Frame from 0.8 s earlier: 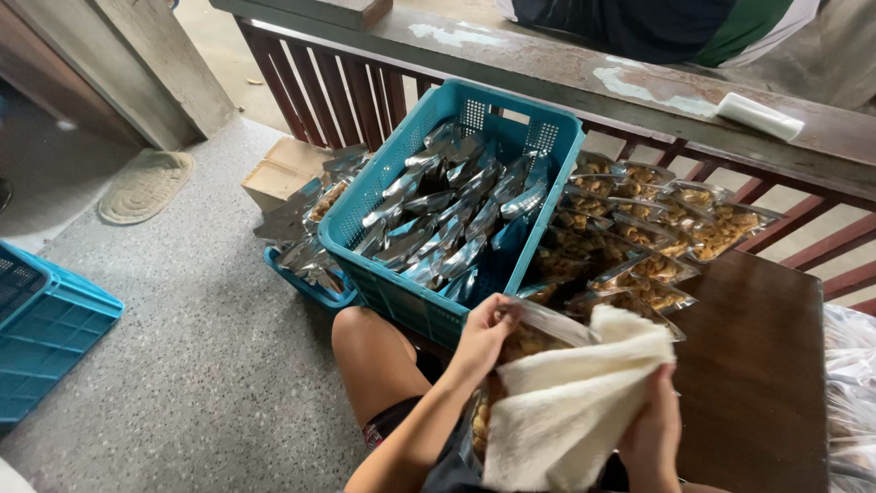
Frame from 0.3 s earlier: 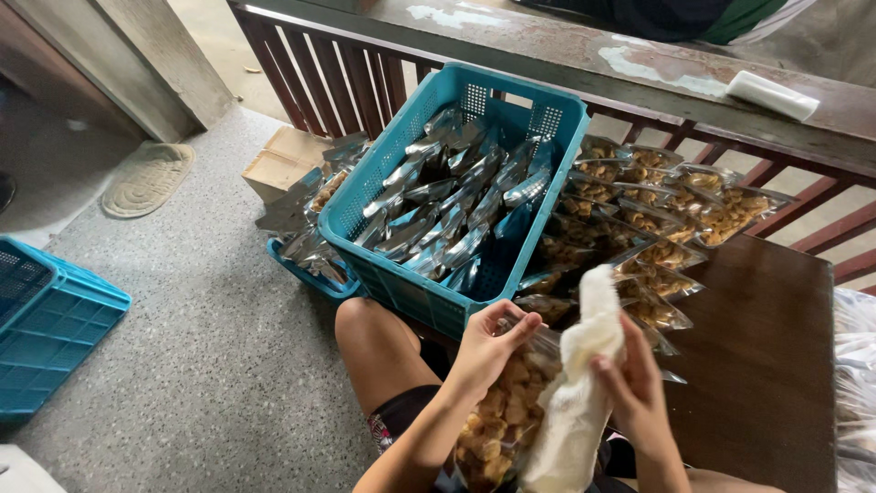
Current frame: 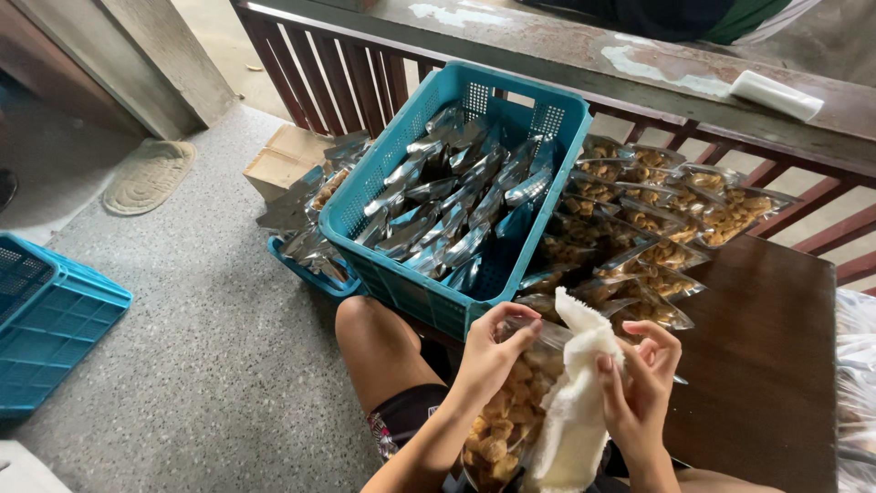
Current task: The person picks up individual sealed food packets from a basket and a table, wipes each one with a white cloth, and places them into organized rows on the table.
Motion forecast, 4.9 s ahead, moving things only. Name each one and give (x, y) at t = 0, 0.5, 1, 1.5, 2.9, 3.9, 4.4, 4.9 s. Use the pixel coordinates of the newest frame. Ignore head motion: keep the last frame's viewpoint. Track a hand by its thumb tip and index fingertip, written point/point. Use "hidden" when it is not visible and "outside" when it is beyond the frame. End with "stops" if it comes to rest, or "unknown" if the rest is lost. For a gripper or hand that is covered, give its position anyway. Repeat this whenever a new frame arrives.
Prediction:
white cloth: (576, 390) (580, 413) (569, 428) (573, 434) (567, 434) (559, 385) (574, 399) (565, 414)
clear and silver snack packet: (511, 404) (527, 416) (534, 410) (550, 416) (544, 398) (504, 421) (518, 411) (516, 435)
left hand: (540, 328)/(538, 321) (543, 338)/(557, 332) (532, 357)/(552, 327) (540, 373)/(562, 336) (538, 365)/(560, 345) (543, 349)/(551, 327) (534, 333)/(537, 339) (537, 355)/(547, 344)
right hand: (594, 358)/(595, 334) (562, 358)/(574, 332) (569, 359)/(571, 333) (564, 377)/(563, 348) (592, 392)/(565, 358) (577, 394)/(561, 366) (595, 371)/(609, 355) (565, 370)/(563, 337)

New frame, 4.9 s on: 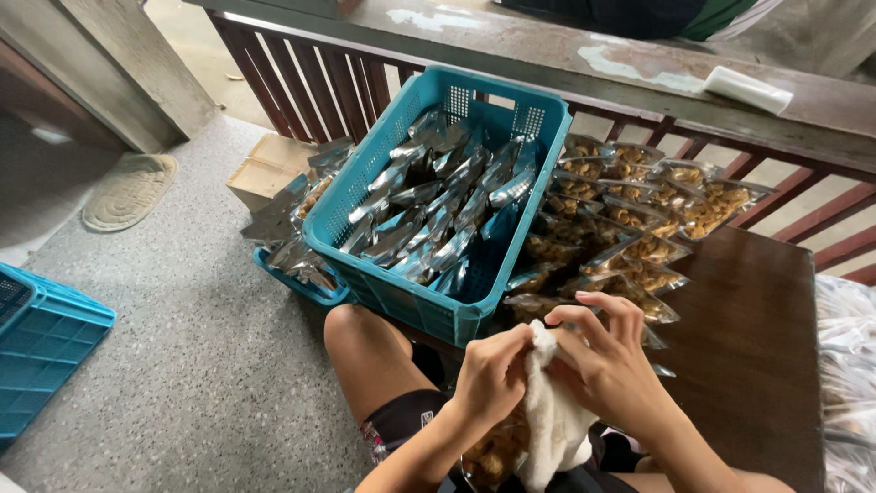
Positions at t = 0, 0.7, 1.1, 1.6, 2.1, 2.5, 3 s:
white cloth: (550, 408) (594, 394) (583, 424) (570, 403) (562, 334) (576, 330) (582, 342)
clear and silver snack packet: (504, 431) (530, 382) (535, 386) (548, 340) (530, 346) (531, 328) (537, 341)
left hand: (522, 351)/(530, 340) (511, 291)/(513, 306) (514, 277)/(524, 296) (528, 286)/(507, 271) (508, 366)/(548, 313) (526, 392)/(519, 314) (531, 405)/(552, 339)
right hand: (549, 365)/(546, 332) (571, 370)/(574, 352) (583, 374)/(556, 362) (548, 380)/(553, 355) (551, 365)/(562, 299) (574, 314)/(545, 293) (592, 345)/(580, 294)

